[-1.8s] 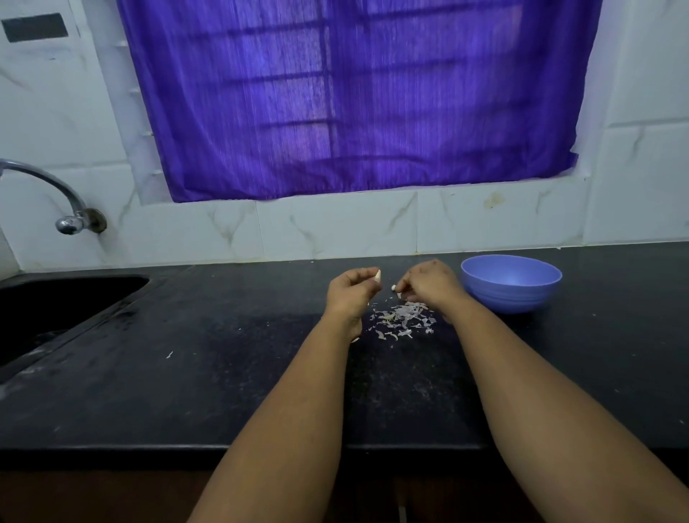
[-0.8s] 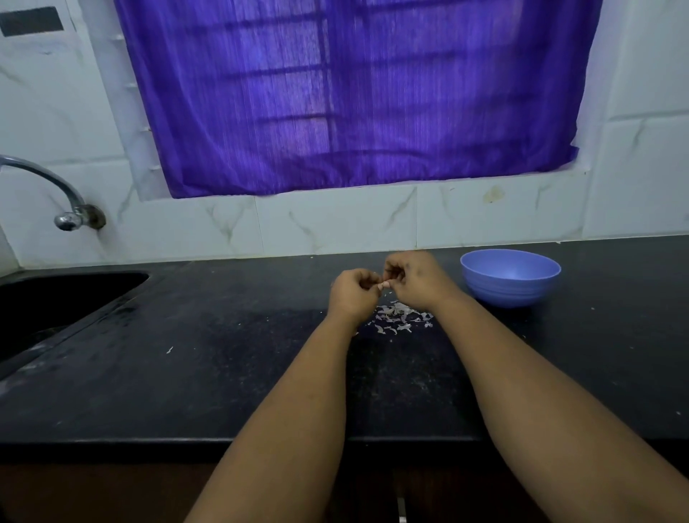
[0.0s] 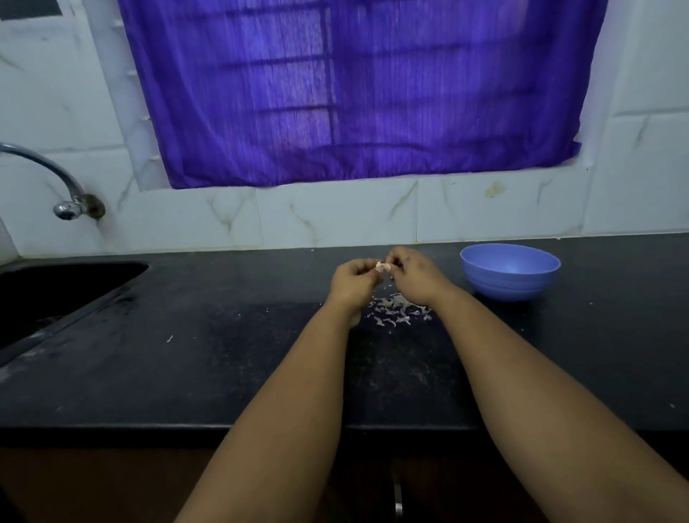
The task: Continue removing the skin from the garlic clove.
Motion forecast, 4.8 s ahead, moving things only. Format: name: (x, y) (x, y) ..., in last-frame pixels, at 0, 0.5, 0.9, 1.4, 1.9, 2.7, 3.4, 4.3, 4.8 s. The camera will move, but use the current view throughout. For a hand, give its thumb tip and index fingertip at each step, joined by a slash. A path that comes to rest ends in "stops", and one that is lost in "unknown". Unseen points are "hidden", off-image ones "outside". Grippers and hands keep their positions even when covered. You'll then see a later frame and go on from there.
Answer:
left hand: (382, 273)/(385, 268) (364, 271)/(375, 270) (373, 272)/(374, 274) (378, 264)/(377, 271) (380, 260)/(380, 254) (322, 276)/(327, 266) (334, 288)/(329, 283) (373, 277)/(369, 276) (343, 272)/(336, 263)
right hand: (386, 264)/(388, 267) (411, 272)/(401, 271) (416, 282)/(413, 281) (384, 266)/(381, 264) (475, 237)/(468, 232) (387, 268)/(383, 266) (410, 285)/(392, 282) (375, 266)/(375, 274) (379, 269)/(378, 271)

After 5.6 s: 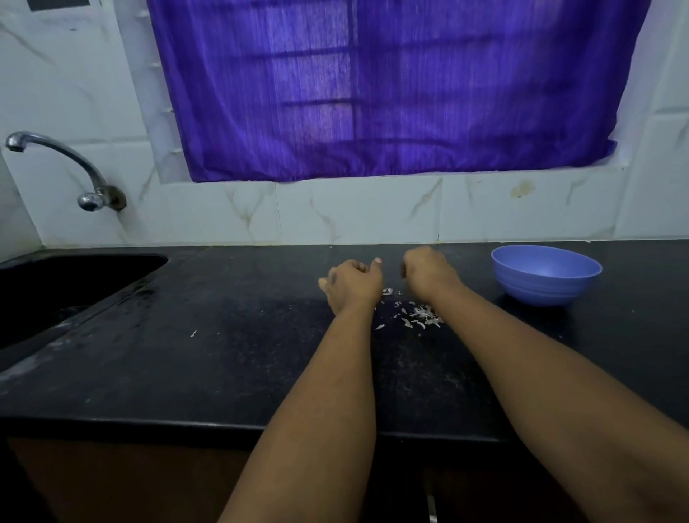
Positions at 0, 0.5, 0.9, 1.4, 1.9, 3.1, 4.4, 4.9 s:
left hand: (373, 256)/(370, 277) (382, 267)/(384, 272) (402, 271)/(396, 256) (404, 260)/(404, 257) (412, 270)/(412, 261) stops
right hand: (419, 274)/(411, 275) (410, 280)/(407, 281) (409, 263)/(406, 259) (405, 254)/(406, 252) (408, 259)/(412, 259) (411, 264)/(408, 271) (439, 272)/(431, 274) (411, 260)/(412, 265)

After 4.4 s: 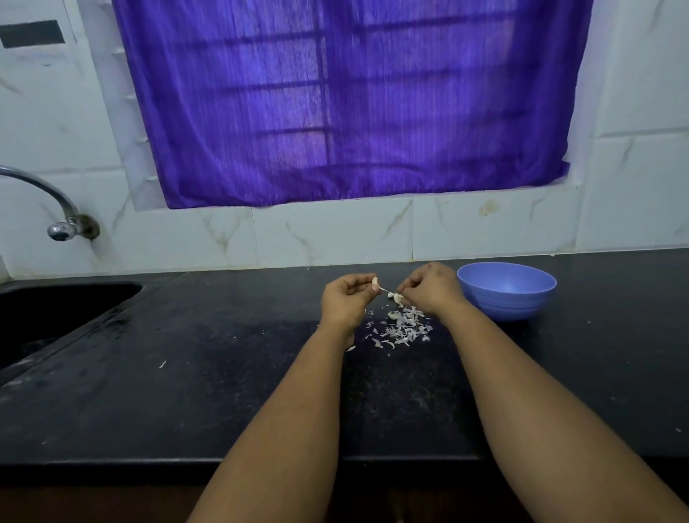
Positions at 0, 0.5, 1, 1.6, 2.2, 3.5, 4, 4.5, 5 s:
right hand: (407, 292)/(399, 293) (379, 282)/(380, 285) (377, 281)/(382, 289) (377, 284)/(379, 286) (387, 278)/(384, 289) (381, 285)/(379, 280) (376, 283)/(382, 263) (373, 280)/(375, 274) (378, 279)/(379, 278)

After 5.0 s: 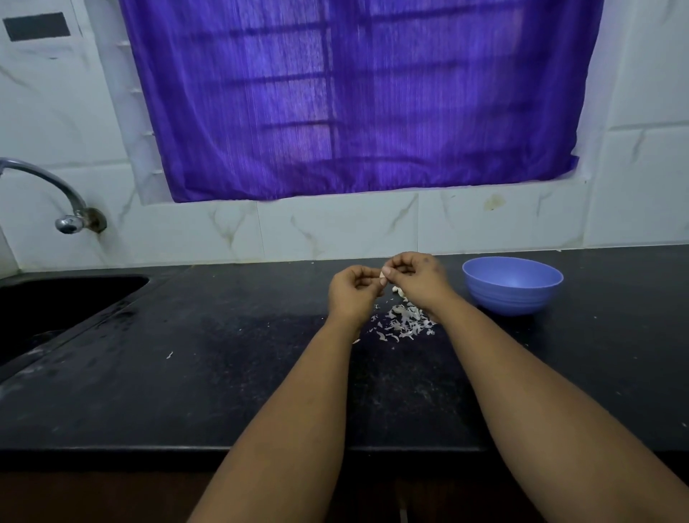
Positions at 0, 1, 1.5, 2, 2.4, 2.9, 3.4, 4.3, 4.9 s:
right hand: (383, 272)/(383, 272) (384, 276)/(386, 281) (381, 276)/(384, 283) (383, 274)/(384, 283) (382, 274)/(381, 283) (390, 271)/(391, 283) (382, 275)/(397, 254) (382, 277)/(405, 254) (386, 273)/(381, 272)

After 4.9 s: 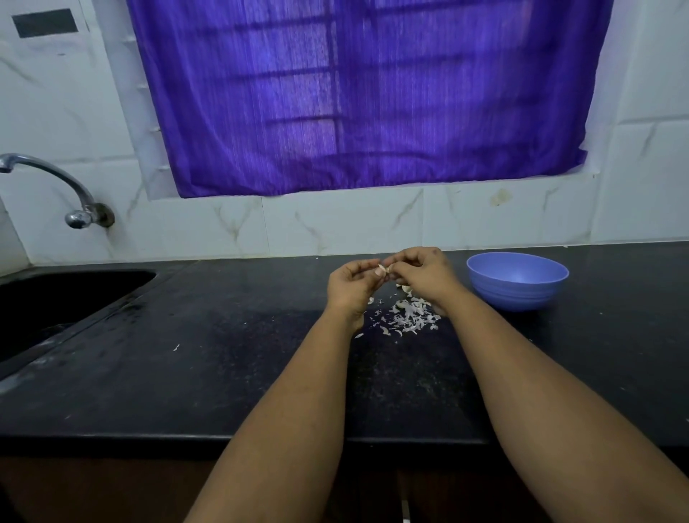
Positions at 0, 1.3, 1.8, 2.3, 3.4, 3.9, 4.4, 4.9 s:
right hand: (390, 268)/(385, 267) (390, 274)/(383, 269) (387, 271)/(387, 267) (385, 275)/(385, 266) (389, 269)/(396, 244) (394, 264)/(384, 261) (391, 264)/(389, 268) (406, 281)/(408, 286)

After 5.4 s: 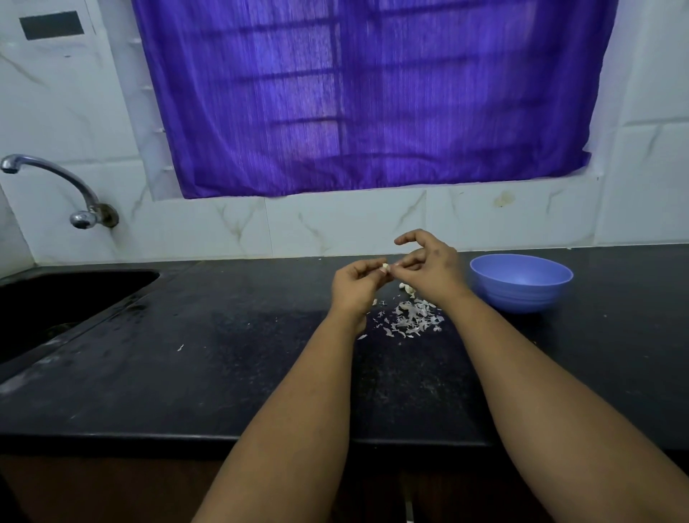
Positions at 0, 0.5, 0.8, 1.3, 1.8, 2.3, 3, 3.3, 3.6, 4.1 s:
right hand: (389, 268)/(397, 245) (386, 270)/(382, 241) (382, 270)/(375, 246) (385, 278)/(383, 269) (387, 270)/(385, 267) (407, 252)/(401, 253) (387, 275)/(391, 254) (386, 271)/(389, 251) (385, 268)/(390, 252) (385, 270)/(386, 268)

